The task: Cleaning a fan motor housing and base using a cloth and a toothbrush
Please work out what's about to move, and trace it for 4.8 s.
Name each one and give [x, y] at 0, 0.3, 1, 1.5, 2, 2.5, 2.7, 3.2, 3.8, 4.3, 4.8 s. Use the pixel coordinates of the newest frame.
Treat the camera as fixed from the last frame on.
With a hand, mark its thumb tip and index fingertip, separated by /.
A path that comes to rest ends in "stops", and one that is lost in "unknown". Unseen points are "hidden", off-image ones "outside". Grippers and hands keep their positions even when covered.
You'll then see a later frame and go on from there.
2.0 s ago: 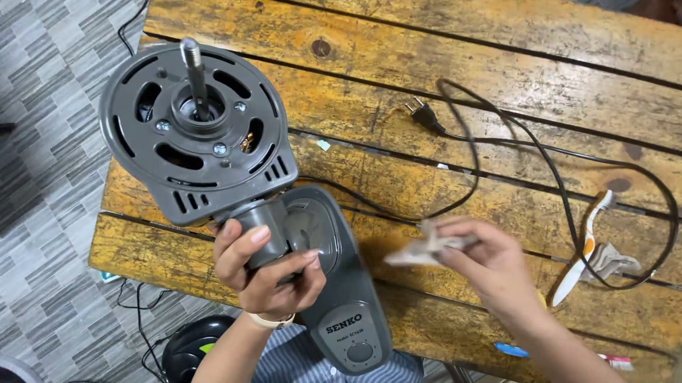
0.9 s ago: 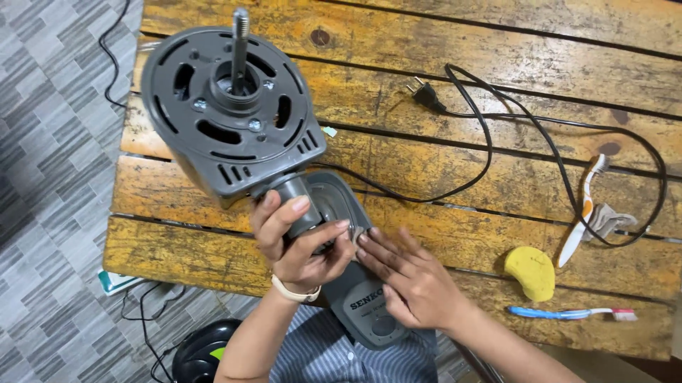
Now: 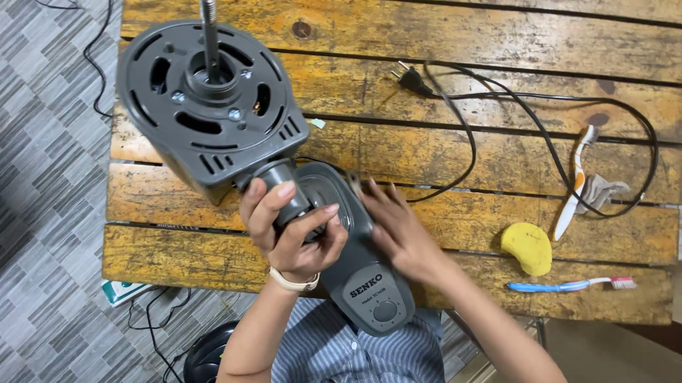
gray Senko fan motor housing and base: [271, 177] [277, 184] [277, 182] [279, 184] [281, 185] [280, 180] [284, 179] [288, 180] [284, 180] [302, 170] [308, 173]
small beige cloth: [355, 185] [386, 286] [306, 171] hidden hidden hidden hidden hidden hidden [270, 187] [272, 203]
left hand: [333, 212]/[331, 212] [325, 227]/[326, 223] [295, 259]/[303, 232] [292, 252]/[288, 238] [298, 249]/[290, 238] [298, 248]/[292, 237] [299, 247]/[292, 235] [267, 216]/[263, 207] [262, 205]/[260, 205] [268, 214]/[277, 190] [273, 247]/[280, 204]
right hand: [372, 229]/[351, 197] [397, 357]/[386, 295] [332, 198]/[309, 166] [355, 308]/[336, 238] [336, 193]/[286, 179] [341, 226]/[307, 175] [354, 196]/[288, 174] [296, 257]/[302, 183] [296, 257]/[310, 164] [311, 238]/[315, 172] [318, 239]/[315, 176]

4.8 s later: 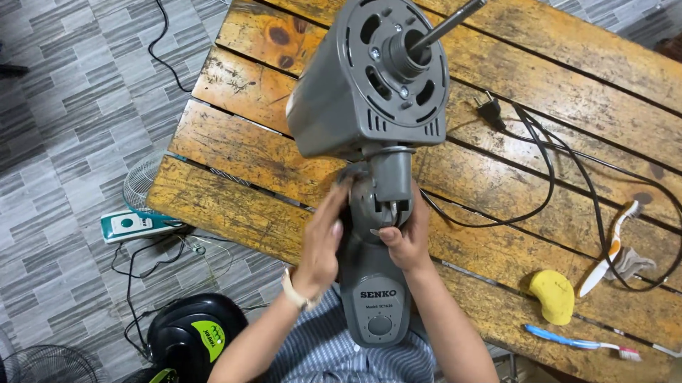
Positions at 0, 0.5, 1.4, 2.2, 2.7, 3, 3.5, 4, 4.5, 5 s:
small beige cloth: [356, 183] [359, 199] [374, 232] [349, 173] [347, 248] [347, 168] [343, 221] [382, 287] hidden hidden
left hand: [335, 226]/[349, 189] [375, 261]/[361, 204] [387, 263]/[375, 234] [336, 211]/[352, 181] [342, 284]/[351, 249] [342, 209]/[351, 179] [338, 263]/[349, 226] [364, 313]/[384, 284] [332, 218]/[335, 181] [347, 308]/[332, 255]
right hand: [385, 230]/[390, 172] [445, 218]/[400, 174] [434, 221]/[394, 175] [422, 212]/[396, 168] [433, 212]/[400, 169] [432, 212]/[398, 168] [434, 210]/[398, 168] [430, 213]/[390, 174] [434, 210]/[399, 168] [436, 210]/[398, 173]

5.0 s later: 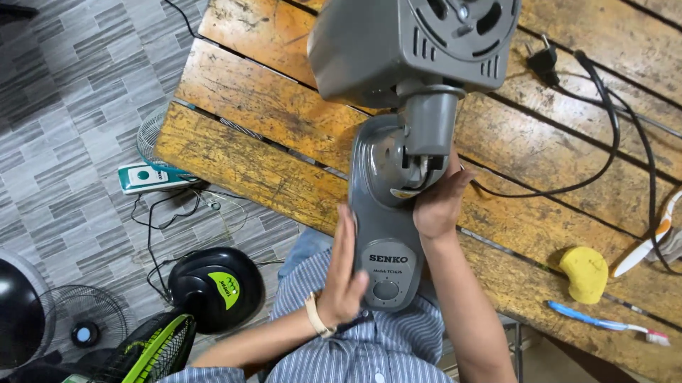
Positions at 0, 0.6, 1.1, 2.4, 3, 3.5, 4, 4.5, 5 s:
gray Senko fan motor housing and base: [429, 114] [419, 112] [415, 110] [400, 113] [405, 110] [418, 117] [420, 120] [419, 120] [413, 124]
small beige cloth: hidden [369, 229] [367, 277] [427, 222] [443, 115] [421, 96] [381, 103] [483, 143] hidden
left hand: [363, 273]/[350, 217] [385, 277]/[407, 249] [414, 203]/[374, 125] [423, 195]/[388, 133] [426, 193]/[393, 128] [413, 178]/[389, 126] [411, 184]/[385, 129] [425, 194]/[396, 124] [427, 197]/[376, 113]
right hand: [473, 172]/[430, 129] [473, 174]/[423, 126] [475, 185]/[440, 127] [421, 246]/[426, 236] [435, 158]/[443, 133] [372, 140]/[385, 127] [367, 155]/[374, 141] [530, 114]/[478, 119] [451, 122]/[421, 120]

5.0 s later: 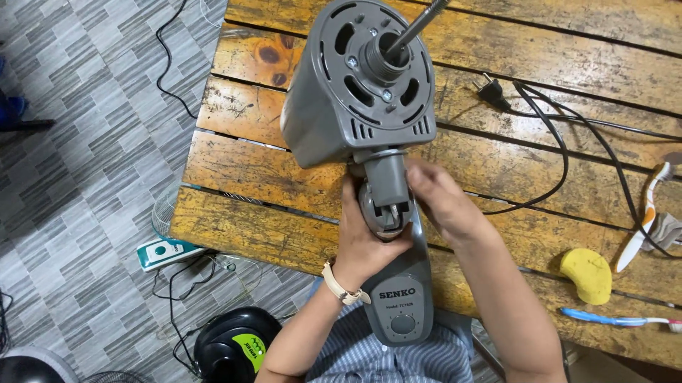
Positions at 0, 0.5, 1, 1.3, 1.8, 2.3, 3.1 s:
small beige cloth: hidden hidden hidden [427, 203] [424, 213] [437, 202] [374, 204]
left hand: [412, 230]/[351, 167] [411, 230]/[363, 172] [411, 232]/[365, 169] [410, 232]/[367, 167] [412, 232]/[370, 172] [412, 232]/[373, 175] [417, 237]/[374, 178]
right hand: [414, 165]/[392, 164] [409, 162]/[388, 176] [416, 166]/[385, 179] [428, 244]/[408, 208] [413, 279]/[423, 222] [429, 216]/[463, 214] [359, 245]/[344, 237]

